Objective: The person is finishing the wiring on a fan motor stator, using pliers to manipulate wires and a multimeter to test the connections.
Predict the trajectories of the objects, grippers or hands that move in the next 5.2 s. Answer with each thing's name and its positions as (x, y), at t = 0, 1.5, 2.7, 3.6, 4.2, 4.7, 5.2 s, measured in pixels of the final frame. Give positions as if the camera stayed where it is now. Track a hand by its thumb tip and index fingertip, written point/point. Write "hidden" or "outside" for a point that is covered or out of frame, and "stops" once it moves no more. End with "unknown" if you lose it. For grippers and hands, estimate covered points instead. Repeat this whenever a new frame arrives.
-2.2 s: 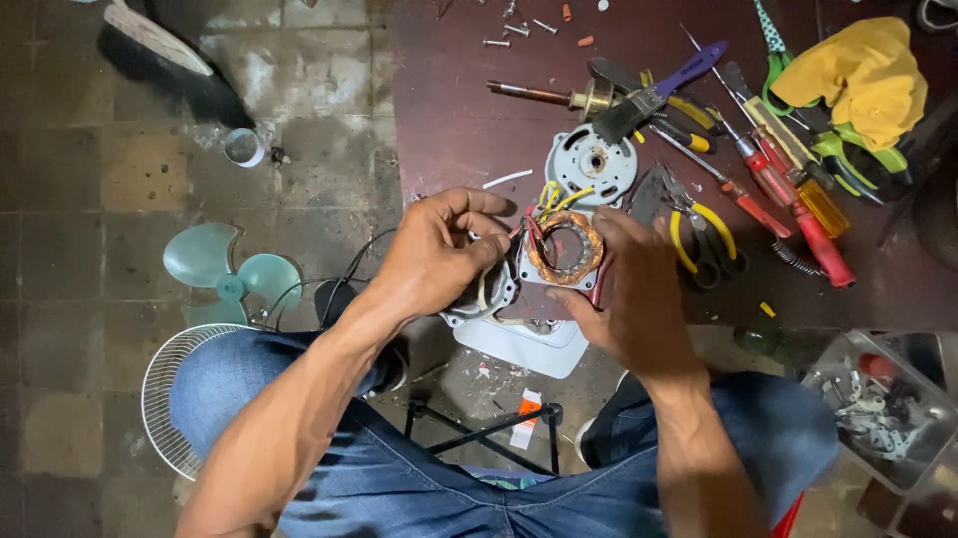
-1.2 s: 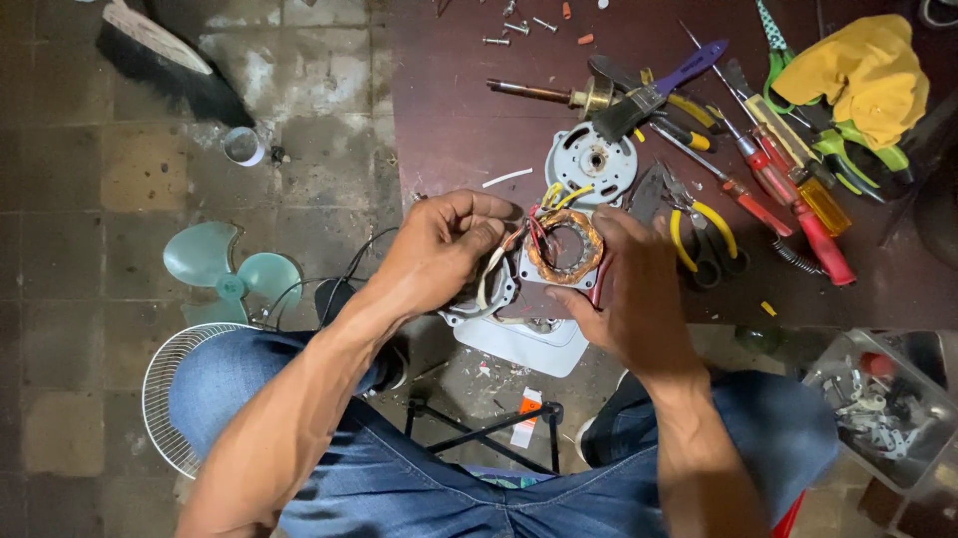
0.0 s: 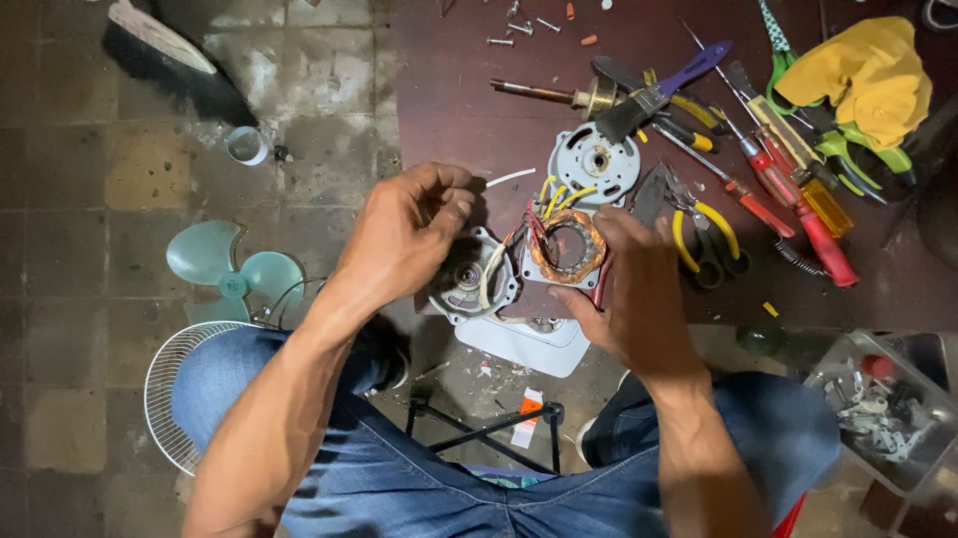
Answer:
left hand: (466, 211)/(478, 189) (507, 250)/(511, 218) (535, 262)/(533, 174) (516, 232)/(533, 173) (493, 227)/(521, 186) (502, 203)/(524, 173) (506, 200)/(524, 170)
right hand: (553, 295)/(594, 221) (545, 294)/(594, 220) (540, 282)/(559, 264) (539, 281)/(558, 246) (532, 285)/(580, 238) (536, 277)/(543, 237) (537, 277)/(540, 233)

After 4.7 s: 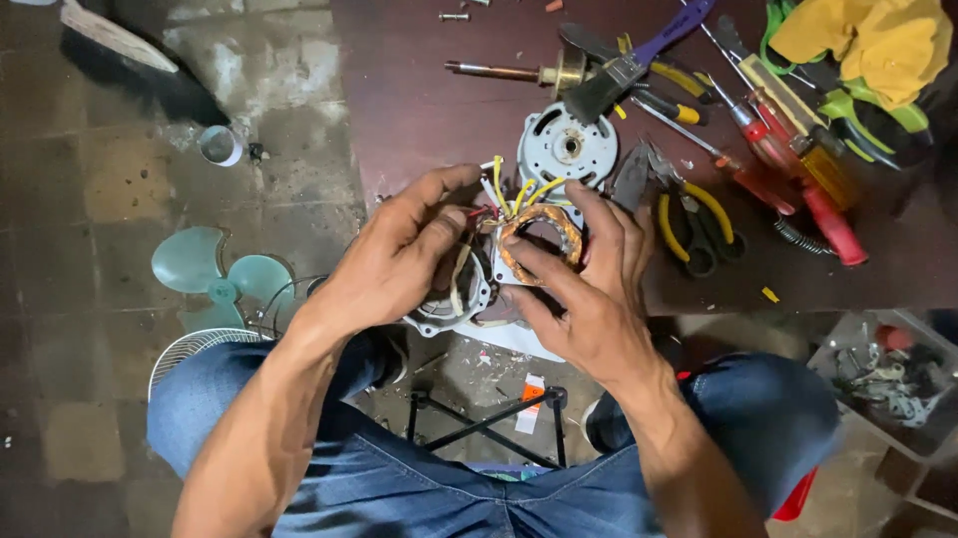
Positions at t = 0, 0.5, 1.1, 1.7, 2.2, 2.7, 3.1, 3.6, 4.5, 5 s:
pale yellow utility knife: (781, 96) (781, 96) (781, 96) (781, 96) (781, 96) (781, 96) (781, 96) (781, 96) (791, 74) (699, 205)
left hand: (454, 211)/(480, 172) (458, 206)/(481, 168) (458, 204)/(480, 173) (457, 204)/(479, 170) (457, 207)/(482, 172) (455, 207)/(480, 172) (466, 219)/(484, 183) (473, 248)/(470, 166) (405, 244)/(403, 168) (443, 254)/(449, 185)
right hand: (506, 283)/(506, 242) (508, 283)/(504, 237) (545, 219)/(528, 210) (519, 217)/(510, 223) (525, 219)/(514, 222) (551, 233)/(523, 243) (685, 185)/(672, 189) (796, 196)/(801, 175) (802, 96)/(790, 67) (695, 226)/(678, 199)

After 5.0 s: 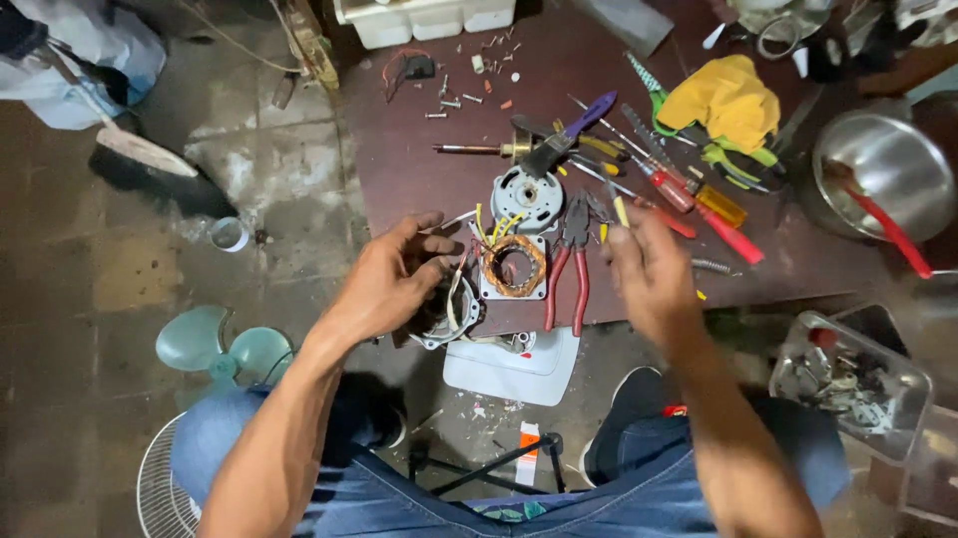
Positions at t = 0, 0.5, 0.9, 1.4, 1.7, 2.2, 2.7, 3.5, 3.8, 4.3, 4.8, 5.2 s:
pale yellow utility knife: (623, 218) (563, 277) (558, 264) (557, 263) (557, 264) (558, 264) (560, 258) (562, 259) (563, 255) (569, 255) (567, 254) (574, 245)
left hand: (444, 268)/(445, 221) (450, 284)/(447, 226) (452, 274)/(447, 222) (453, 276)/(448, 224) (452, 275)/(447, 223) (454, 277)/(449, 225) (454, 278)/(451, 225) (455, 279)/(452, 225) (453, 279)/(451, 225) (452, 275)/(449, 225) (491, 279)/(462, 205) (494, 248)/(466, 205)
right hand: (622, 232)/(609, 217) (558, 289)/(547, 270) (546, 278)/(530, 257) (551, 280)/(532, 260) (553, 283)/(531, 261) (557, 283)/(531, 262) (559, 272)/(528, 251) (566, 278)/(534, 258) (564, 272)/(537, 255) (572, 281)/(546, 256) (571, 277)/(542, 256) (568, 263)/(547, 239)

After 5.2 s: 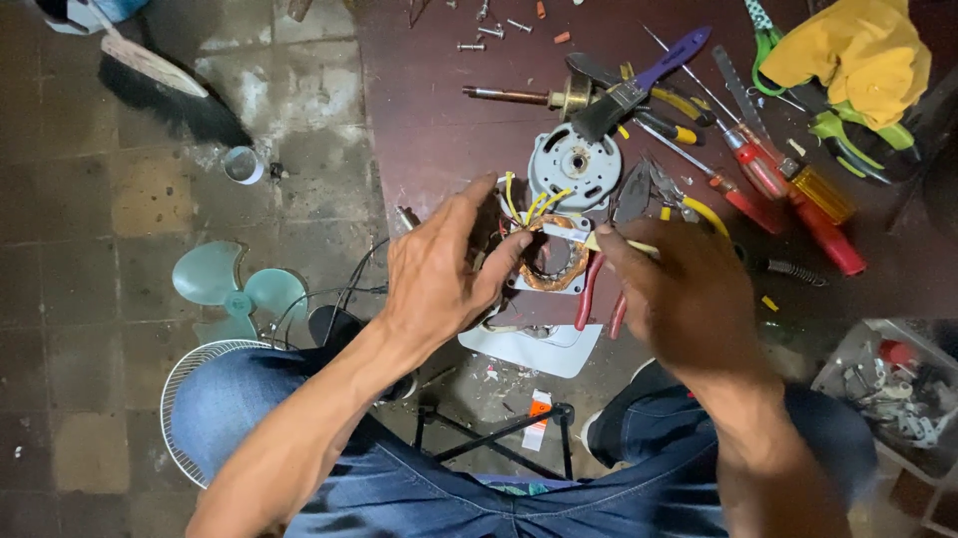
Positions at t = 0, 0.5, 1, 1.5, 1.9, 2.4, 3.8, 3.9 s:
pale yellow utility knife: (629, 245) (646, 235) (682, 207) (698, 219) stops
left hand: (526, 240)/(496, 179) (513, 235)/(497, 189) (514, 259)/(486, 186) (506, 260)/(491, 193) (498, 257)/(485, 192) (509, 249)/(510, 214) (442, 203)/(457, 147) (456, 202)/(463, 158)
right hand: (615, 262)/(594, 235) (628, 256)/(618, 225) (688, 217)/(675, 199) (545, 254)/(544, 233) (542, 253)/(546, 246) (555, 244)/(563, 236) (742, 177)/(739, 180) (790, 171)/(785, 175)

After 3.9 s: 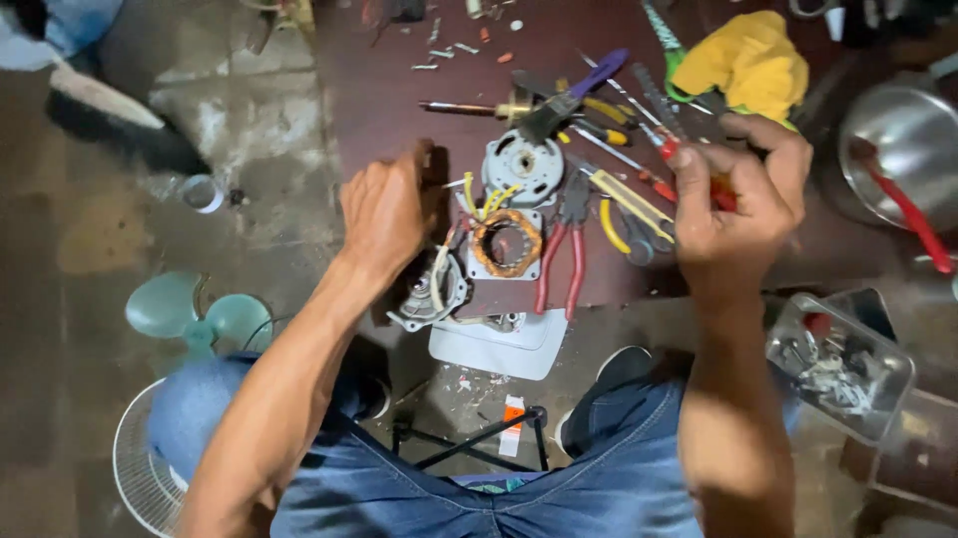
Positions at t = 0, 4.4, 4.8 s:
right hand: (688, 148)/(687, 153) (711, 489)/(711, 484) (713, 496)/(718, 495)

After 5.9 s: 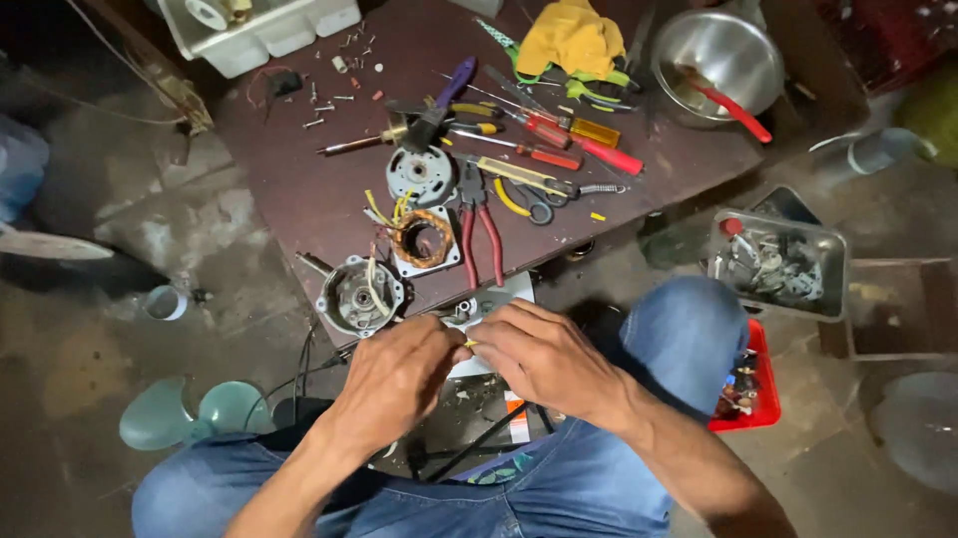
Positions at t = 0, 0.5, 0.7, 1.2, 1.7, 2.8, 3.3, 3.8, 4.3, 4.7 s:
short yellow wire sleeve: (469, 344) (411, 326) (414, 313) (398, 309) (397, 302) (442, 319) (430, 345) (434, 332) (438, 332) (439, 339)
left hand: (465, 352)/(448, 353) (394, 332)/(380, 350) (403, 317)/(408, 322) (395, 318)/(395, 316) (393, 310)/(397, 310) (437, 321)/(443, 323) (444, 344)/(443, 350) (422, 341)/(418, 349) (410, 349)/(404, 360) (412, 353)/(405, 366)
right hand: (478, 350)/(470, 335) (498, 305)/(499, 305) (486, 308)/(494, 287) (495, 255)/(498, 230) (524, 236)/(519, 229) (443, 317)/(443, 315) (446, 338)/(441, 335) (441, 338)/(437, 324) (461, 329)/(456, 322) (455, 339)/(456, 334)

